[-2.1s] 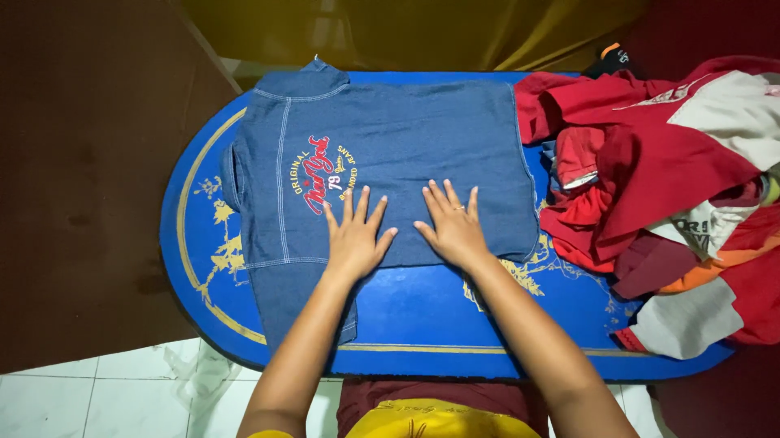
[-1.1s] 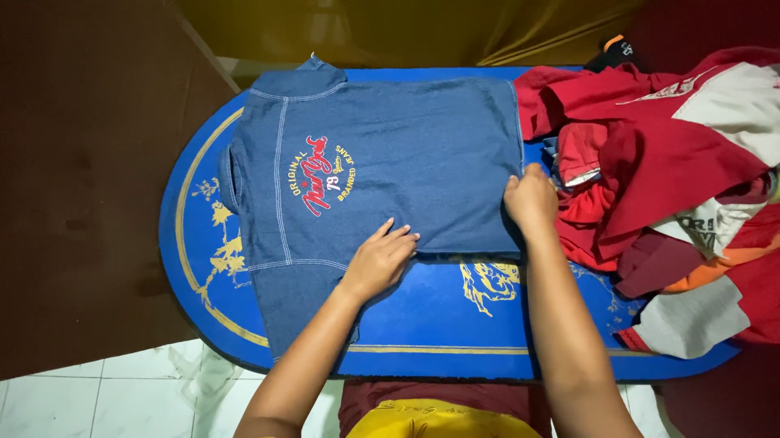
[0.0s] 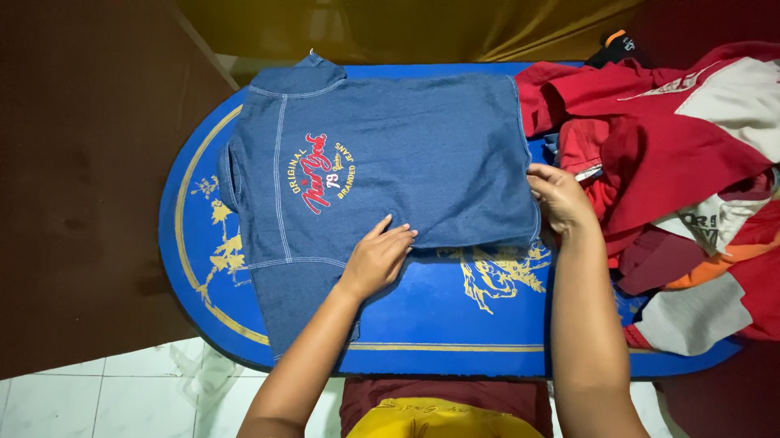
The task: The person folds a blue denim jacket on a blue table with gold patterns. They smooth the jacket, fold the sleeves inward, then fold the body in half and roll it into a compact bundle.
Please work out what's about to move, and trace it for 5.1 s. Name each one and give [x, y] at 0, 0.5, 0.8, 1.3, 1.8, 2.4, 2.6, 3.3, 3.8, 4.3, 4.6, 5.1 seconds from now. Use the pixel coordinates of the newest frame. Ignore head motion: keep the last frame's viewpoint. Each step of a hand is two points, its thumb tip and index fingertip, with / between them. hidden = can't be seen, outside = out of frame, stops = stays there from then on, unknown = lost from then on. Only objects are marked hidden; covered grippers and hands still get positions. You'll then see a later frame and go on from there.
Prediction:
left hand: [411, 246]/[414, 240] [410, 245]/[413, 240] [410, 248]/[414, 243] [414, 263]/[420, 258] [377, 207]/[376, 193] [327, 189]/[322, 166] [328, 189]/[322, 166] [328, 190]/[322, 167] [365, 190]/[360, 165] [317, 190]/[298, 167] [306, 192]/[283, 171] [382, 216]/[383, 189]
right hand: [524, 181]/[522, 167] [513, 177]/[520, 175] [522, 170]/[523, 148] [523, 146]/[523, 136] [523, 149]/[521, 145] [526, 146]/[524, 142] [530, 148]/[527, 147] [527, 155]/[534, 157] [412, 173]/[417, 152] [455, 178]/[472, 149] [482, 171]/[504, 145] [383, 213]/[388, 181]

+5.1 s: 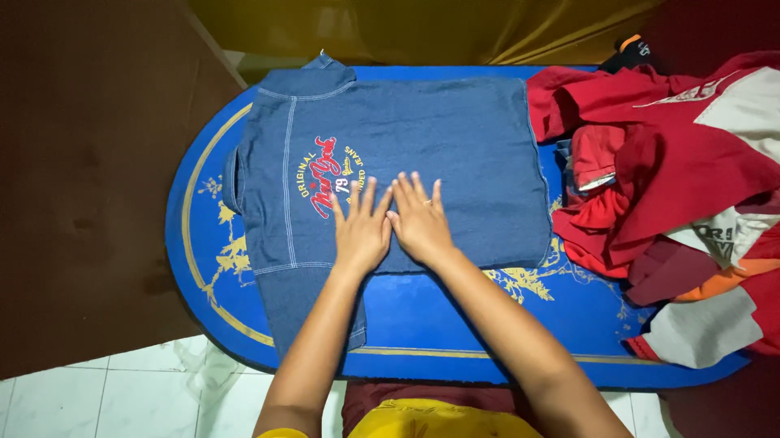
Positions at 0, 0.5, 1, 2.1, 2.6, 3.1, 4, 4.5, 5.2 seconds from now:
blue denim jacket: [386, 176] [386, 176] [386, 176] [386, 180] [386, 169] [383, 152] [385, 149] [385, 150] [384, 162]
left hand: [389, 219]/[390, 192] [328, 222]/[308, 197] [399, 241]/[391, 211] [286, 278]/[287, 269] [272, 243]/[273, 238] [274, 173]/[273, 170] [378, 195]/[373, 169] [320, 189]/[302, 163] [318, 212]/[301, 189]
right hand: [390, 216]/[395, 184] [488, 210]/[513, 180] [405, 240]/[415, 203] [505, 269]/[502, 262] [514, 225]/[511, 220] [522, 169]/[517, 150] [425, 205]/[426, 174] [449, 221]/[452, 173] [455, 238]/[456, 190]

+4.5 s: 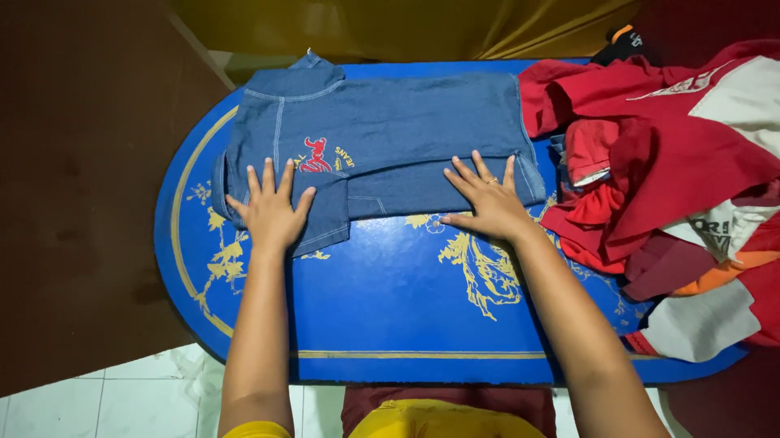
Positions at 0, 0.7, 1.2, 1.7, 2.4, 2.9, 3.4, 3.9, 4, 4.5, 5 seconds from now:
blue denim jacket: [377, 150] [375, 162] [375, 164] [374, 162] [373, 160] [374, 160] [374, 161] [374, 159] [375, 160] [373, 161] [376, 170]
left hand: [311, 192]/[292, 165] [310, 215]/[291, 192] [272, 224]/[248, 218] [266, 230]/[252, 209] [263, 195]/[254, 172] [251, 212]/[236, 197] [252, 216]/[247, 205] [248, 215]/[243, 205] [249, 218]/[242, 206] [257, 224]/[246, 208] [238, 230]/[244, 222]
right hand: [444, 220]/[445, 171] [450, 237]/[450, 188] [433, 223]/[439, 195] [349, 222]/[341, 196] [340, 209]/[330, 179] [340, 216]/[333, 193] [409, 212]/[406, 181] [513, 191]/[532, 166] [515, 190]/[542, 163] [516, 191]/[527, 164] [534, 195]/[536, 173]

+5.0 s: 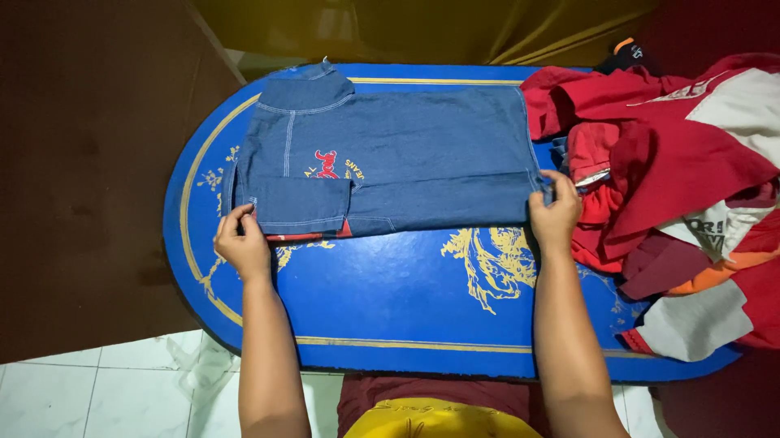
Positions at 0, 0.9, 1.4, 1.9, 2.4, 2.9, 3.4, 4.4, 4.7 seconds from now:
blue denim jacket: [384, 163] [384, 162] [384, 162] [384, 162] [384, 162] [384, 162] [384, 162] [386, 176] [386, 191]
left hand: [246, 217]/[254, 208] [393, 208]/[389, 179] [390, 216]/[385, 183] [327, 206]/[318, 179] [331, 214]/[296, 186] [314, 215]/[279, 193] [397, 196]/[375, 167] [345, 179]/[321, 156] [347, 196]/[321, 171]
right hand: [537, 195]/[539, 173] [400, 214]/[402, 181] [468, 201]/[491, 169] [375, 222]/[380, 180] [350, 222]/[342, 190] [440, 196]/[456, 164] [402, 199]/[411, 169] [453, 174]/[472, 148] [456, 190]/[473, 163]

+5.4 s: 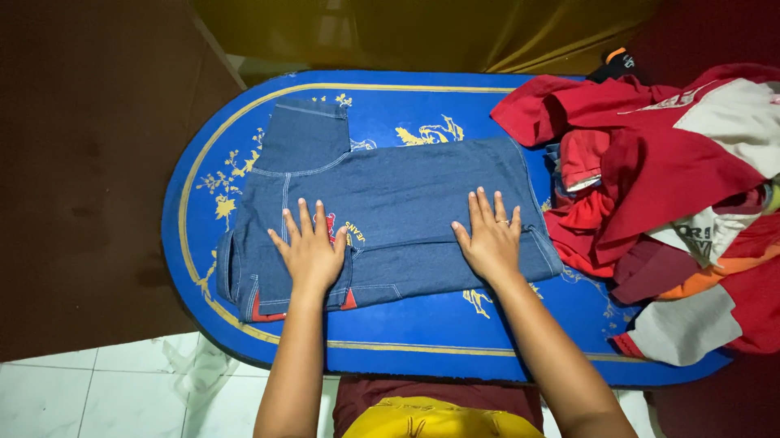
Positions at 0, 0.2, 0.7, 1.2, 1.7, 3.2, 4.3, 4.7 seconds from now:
blue denim jacket: [383, 223] [383, 221] [383, 221] [383, 221] [383, 221] [383, 221] [381, 227] [382, 240]
left hand: [343, 231]/[319, 206] [354, 224]/[340, 199] [381, 214]/[362, 185] [317, 202]/[291, 180] [384, 202]/[375, 174] [316, 193]/[282, 174] [253, 170]/[246, 169] [258, 247]/[253, 229]
right hand: [454, 225]/[471, 197] [433, 221]/[448, 194] [408, 210]/[414, 178] [458, 184]/[480, 157] [391, 201]/[386, 174] [441, 170]/[462, 142] [485, 170]/[489, 158] [513, 206]/[507, 199]

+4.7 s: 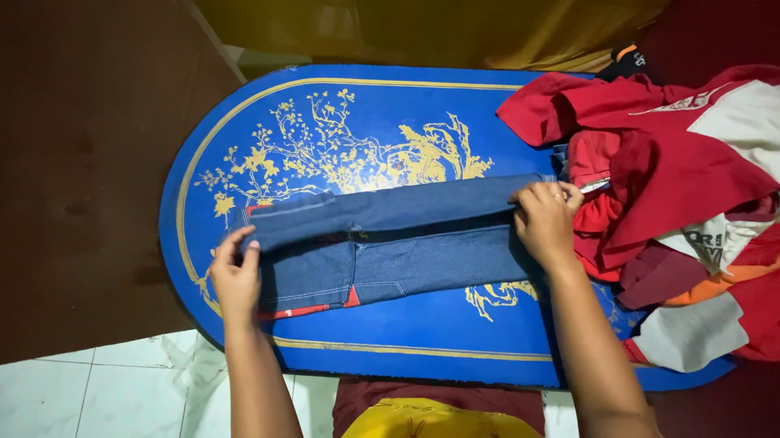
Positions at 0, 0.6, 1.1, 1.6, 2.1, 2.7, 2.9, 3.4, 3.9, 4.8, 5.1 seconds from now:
left hand: [258, 246]/[253, 229] [275, 253]/[268, 245] [360, 221]/[348, 198] [350, 216]/[323, 193] [339, 212]/[314, 192] [393, 226]/[382, 196] [394, 227]/[382, 197] [394, 227]/[382, 196] [392, 212]/[382, 186] [384, 202]/[377, 199] [384, 202]/[377, 198]
right hand: [518, 208]/[513, 201] [514, 219]/[507, 216] [409, 226]/[407, 192] [424, 215]/[441, 181] [451, 203]/[473, 174] [418, 222]/[429, 188] [454, 206]/[475, 176] [465, 200]/[480, 176] [515, 188]/[518, 169] [550, 194]/[529, 178] [536, 197]/[530, 184]

